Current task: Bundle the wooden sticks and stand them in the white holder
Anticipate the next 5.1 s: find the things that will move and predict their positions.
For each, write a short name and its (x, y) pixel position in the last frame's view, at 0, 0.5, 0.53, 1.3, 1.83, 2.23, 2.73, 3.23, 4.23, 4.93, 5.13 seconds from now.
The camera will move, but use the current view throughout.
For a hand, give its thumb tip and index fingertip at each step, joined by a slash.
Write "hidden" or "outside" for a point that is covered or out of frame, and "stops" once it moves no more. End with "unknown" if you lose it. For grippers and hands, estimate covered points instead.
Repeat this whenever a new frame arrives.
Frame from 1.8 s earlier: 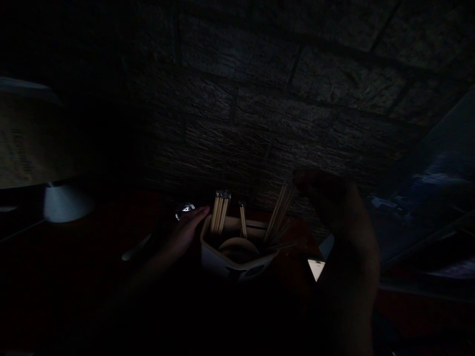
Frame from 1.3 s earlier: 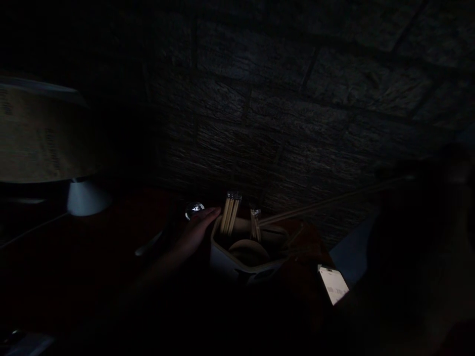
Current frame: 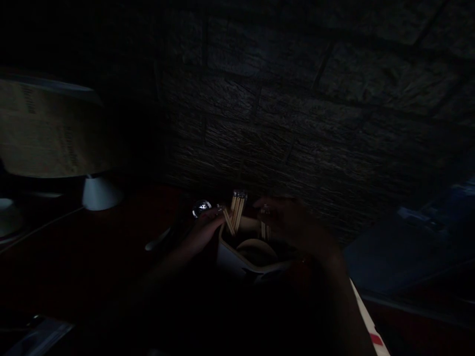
wrapped pair of chopsticks: (265, 222) (293, 230) (295, 231) (241, 222) hidden hidden hidden hidden hidden hidden hidden
left hand: (231, 213)/(234, 212) (231, 214)/(233, 212) (231, 214)/(233, 212) (233, 218)/(235, 213) (234, 216)/(234, 215) (233, 216)/(232, 213) (234, 216)/(233, 212) (241, 213)/(241, 200) (238, 211)/(242, 211) (240, 208)/(241, 213) (240, 208)/(242, 208)

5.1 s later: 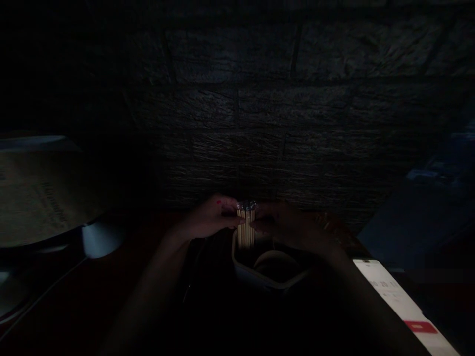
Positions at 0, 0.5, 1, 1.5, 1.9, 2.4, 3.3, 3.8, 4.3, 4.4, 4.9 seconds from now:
left hand: (247, 222)/(249, 221) (252, 221)/(250, 219) (250, 218)/(251, 213) (251, 221)/(251, 215) (251, 222)/(253, 213) (250, 222)/(253, 214) (254, 224)/(256, 223) (255, 221)/(259, 218) (254, 220)/(256, 217) (254, 220)/(255, 216) (254, 221)/(255, 221)
right hand: (255, 223)/(248, 226) (255, 219)/(250, 221) (258, 222)/(254, 226) (270, 215)/(260, 215) (273, 214)/(261, 209) (264, 219)/(253, 213) (260, 225)/(254, 224) (262, 223)/(257, 222) (270, 214)/(261, 213) (276, 208)/(266, 207) (263, 220)/(255, 220)

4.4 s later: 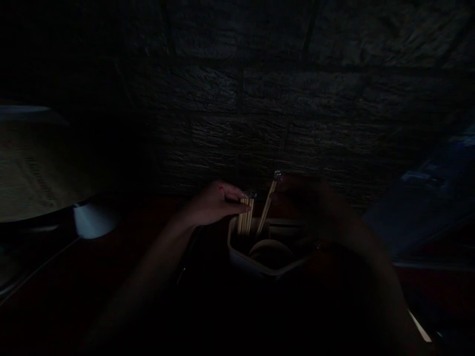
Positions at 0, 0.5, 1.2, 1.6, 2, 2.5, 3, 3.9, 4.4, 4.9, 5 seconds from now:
left hand: (251, 209)/(252, 205) (251, 210)/(252, 210) (250, 211)/(251, 210) (249, 211)/(251, 210) (249, 211)/(251, 210) (247, 212)/(249, 208) (244, 211)/(245, 210) (244, 215)/(245, 212) (245, 214)/(246, 210) (240, 216)/(242, 211) (239, 216)/(240, 211)
right hand: (275, 197)/(265, 196) (261, 209)/(253, 209) (257, 212)/(250, 214) (256, 212)/(250, 215) (255, 211)/(251, 216) (253, 212)/(248, 211) (252, 210)/(246, 209) (251, 214)/(248, 215) (252, 214)/(248, 212) (255, 218)/(253, 218) (256, 218)/(254, 220)

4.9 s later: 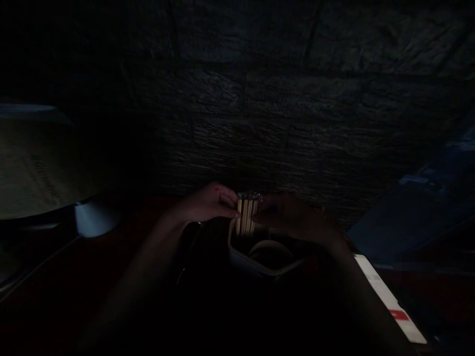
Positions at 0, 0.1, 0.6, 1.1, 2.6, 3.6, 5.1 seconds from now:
left hand: (241, 216)/(243, 211) (240, 216)/(241, 212) (243, 216)/(241, 212) (246, 215)/(245, 213) (249, 211)/(250, 206) (241, 208)/(244, 203) (242, 206)/(244, 206)
right hand: (256, 218)/(254, 218) (257, 218)/(255, 220) (258, 217)/(252, 218) (260, 215)/(255, 216) (255, 214)/(251, 211) (249, 211)/(250, 181) (248, 210)/(252, 178)

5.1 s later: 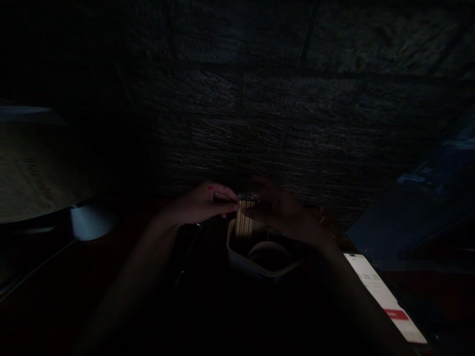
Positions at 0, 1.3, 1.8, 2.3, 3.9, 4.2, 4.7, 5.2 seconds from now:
bundle of wooden chopsticks: hidden (312, 231) (312, 231) (312, 231) (357, 215) (403, 279) (267, 348) (250, 301)
left hand: (240, 207)/(242, 207) (174, 212)/(171, 231) (181, 218)/(176, 237) (183, 218)/(175, 237) (174, 213)/(169, 234) (185, 230)/(205, 236) outside/(272, 330) (250, 305)/(250, 303)
right hand: (247, 212)/(250, 179) (269, 315)/(279, 326) (309, 333)/(310, 343) (310, 322)/(316, 339) (393, 188)/(371, 194) outside/(473, 243) outside (250, 323)/(245, 283)

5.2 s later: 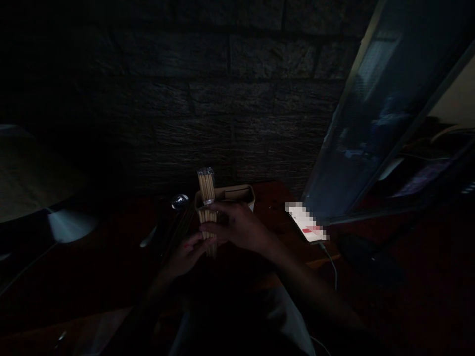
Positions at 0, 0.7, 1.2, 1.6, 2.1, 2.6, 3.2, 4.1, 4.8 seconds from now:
bundle of wooden chopsticks: (210, 228) (214, 231) (212, 231) (213, 203) (226, 175) (222, 173) (225, 169) (231, 164) (237, 162)
left hand: (215, 238)/(217, 241) (218, 246)/(229, 241) (219, 248)/(233, 247) (217, 215)/(237, 223) (225, 185)/(232, 191) (218, 172)/(223, 177) (217, 173)/(223, 168) (219, 172)/(222, 173) (222, 171)/(221, 172)
right hand: (204, 226)/(201, 213) (211, 236)/(209, 234) (208, 239)/(210, 243) (210, 201)/(205, 201) (221, 165)/(222, 173) (219, 163)/(220, 169) (220, 156)/(222, 163) (225, 160)/(223, 165) (229, 163)/(226, 164)

